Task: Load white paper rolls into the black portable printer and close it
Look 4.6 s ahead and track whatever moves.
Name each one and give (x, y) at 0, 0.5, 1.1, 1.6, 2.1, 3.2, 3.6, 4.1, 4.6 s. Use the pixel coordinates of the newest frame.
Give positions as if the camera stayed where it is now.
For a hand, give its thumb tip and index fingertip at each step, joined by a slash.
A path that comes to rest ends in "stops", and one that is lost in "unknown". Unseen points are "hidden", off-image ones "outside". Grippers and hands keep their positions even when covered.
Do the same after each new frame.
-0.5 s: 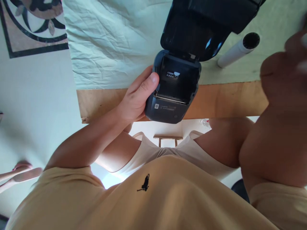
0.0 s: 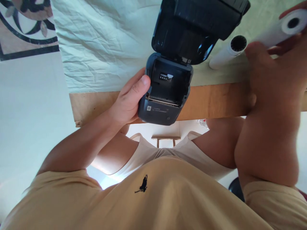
thin white paper roll with wide black core: (228, 53) (228, 53) (205, 72) (207, 70) hidden (168, 77) (163, 89) (165, 92) hidden
left hand: (133, 64)/(160, 78) (125, 63)/(165, 70) (128, 64)/(165, 76) (129, 65)/(166, 74) (127, 67)/(159, 76) (147, 71)/(162, 78) (145, 84)/(159, 61) (161, 103)/(160, 59) (156, 93)/(161, 70)

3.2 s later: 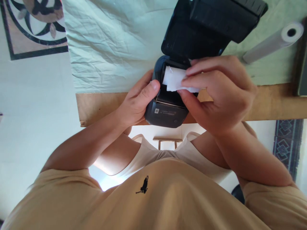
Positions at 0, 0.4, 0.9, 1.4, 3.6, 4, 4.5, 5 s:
thin white paper roll with wide black core: (179, 80) (172, 91) (175, 95) hidden (176, 89) (177, 94) (181, 99) (273, 54)
left hand: (157, 73)/(170, 80) (155, 86)/(168, 64) (168, 106)/(169, 62) (165, 95)/(170, 72) (151, 73)/(168, 74) (159, 78)/(172, 81) (162, 76)/(172, 84) (148, 67)/(174, 76)
right hand: (184, 89)/(182, 91) (173, 106)/(172, 103) (212, 84)/(213, 71) unknown

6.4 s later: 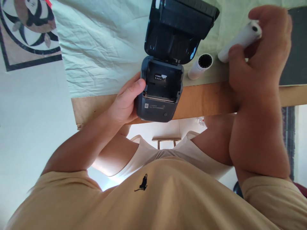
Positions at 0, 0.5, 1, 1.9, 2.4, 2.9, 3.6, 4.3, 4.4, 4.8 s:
thick white paper roll with narrow core: (240, 42) (233, 53) (172, 84) (160, 85) (160, 92) hidden hidden hidden hidden hidden
left hand: (139, 74)/(159, 78) (142, 78)/(159, 74) (137, 72)/(157, 79) (139, 70)/(159, 80) (156, 103)/(155, 66) (156, 84)/(155, 60) (148, 85)/(154, 76) (114, 60)/(152, 67) (122, 60)/(156, 69) (134, 64)/(149, 69)
right hand: (232, 60)/(241, 20) (224, 71)/(232, 32) (169, 94)/(168, 82) (165, 92)/(170, 95) (182, 95)/(179, 89) (200, 73)/(202, 86) (160, 94)/(189, 108) (165, 88)/(188, 105) (169, 89)/(186, 105) (167, 93)/(183, 102)

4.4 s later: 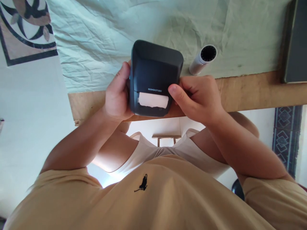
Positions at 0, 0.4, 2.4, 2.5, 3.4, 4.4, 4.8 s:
thin white paper roll with wide black core: (202, 60) (202, 60) (202, 60) (202, 60) (202, 60) (201, 62) (202, 71)
thick white paper roll with narrow core: hidden hidden (161, 88) (162, 90) hidden (244, 32) (244, 32)
left hand: (117, 51)/(155, 63) (131, 57)/(147, 63) (147, 74)/(157, 65) (144, 72)/(156, 66) (141, 64)/(154, 65) (133, 67)/(156, 64) (136, 64)/(156, 65)
right hand: (169, 85)/(186, 102) (166, 89)/(183, 99) (170, 78)/(170, 77) (165, 90)/(165, 81) unknown

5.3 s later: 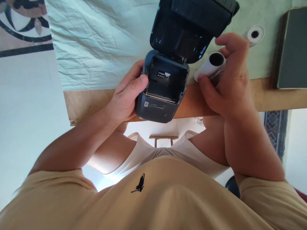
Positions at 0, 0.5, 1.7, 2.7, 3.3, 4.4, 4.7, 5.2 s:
thin white paper roll with wide black core: (210, 67) hidden (165, 86) (164, 91) hidden hidden hidden hidden
left hand: (141, 63)/(159, 66) (151, 71)/(162, 71) (142, 71)/(164, 71) (156, 107)/(157, 57) (148, 94)/(156, 60) (132, 62)/(161, 72) (130, 59)/(156, 69) (134, 55)/(147, 77)

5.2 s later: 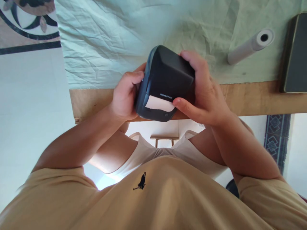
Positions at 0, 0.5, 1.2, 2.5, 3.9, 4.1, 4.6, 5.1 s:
thin white paper roll with wide black core: hidden hidden (171, 88) (261, 60) (216, 67) stops
thick white paper roll with narrow core: (251, 47) (251, 47) (251, 47) (251, 47) (252, 45) (250, 52) (252, 53) (182, 93)
left hand: (144, 55)/(155, 77) (136, 59)/(153, 81) (156, 69)/(169, 73) (153, 67)/(169, 77) (152, 57)/(173, 75) (160, 22)/(182, 48) (154, 28)/(182, 54) (163, 69)/(167, 77)
right hand: (173, 108)/(176, 56) (173, 109)/(175, 53) (237, 64)/(240, 44) (274, 61)/(247, 35) (236, 65)/(258, 25) (236, 71)/(240, 37) (239, 71)/(253, 29) (185, 104)/(168, 84)

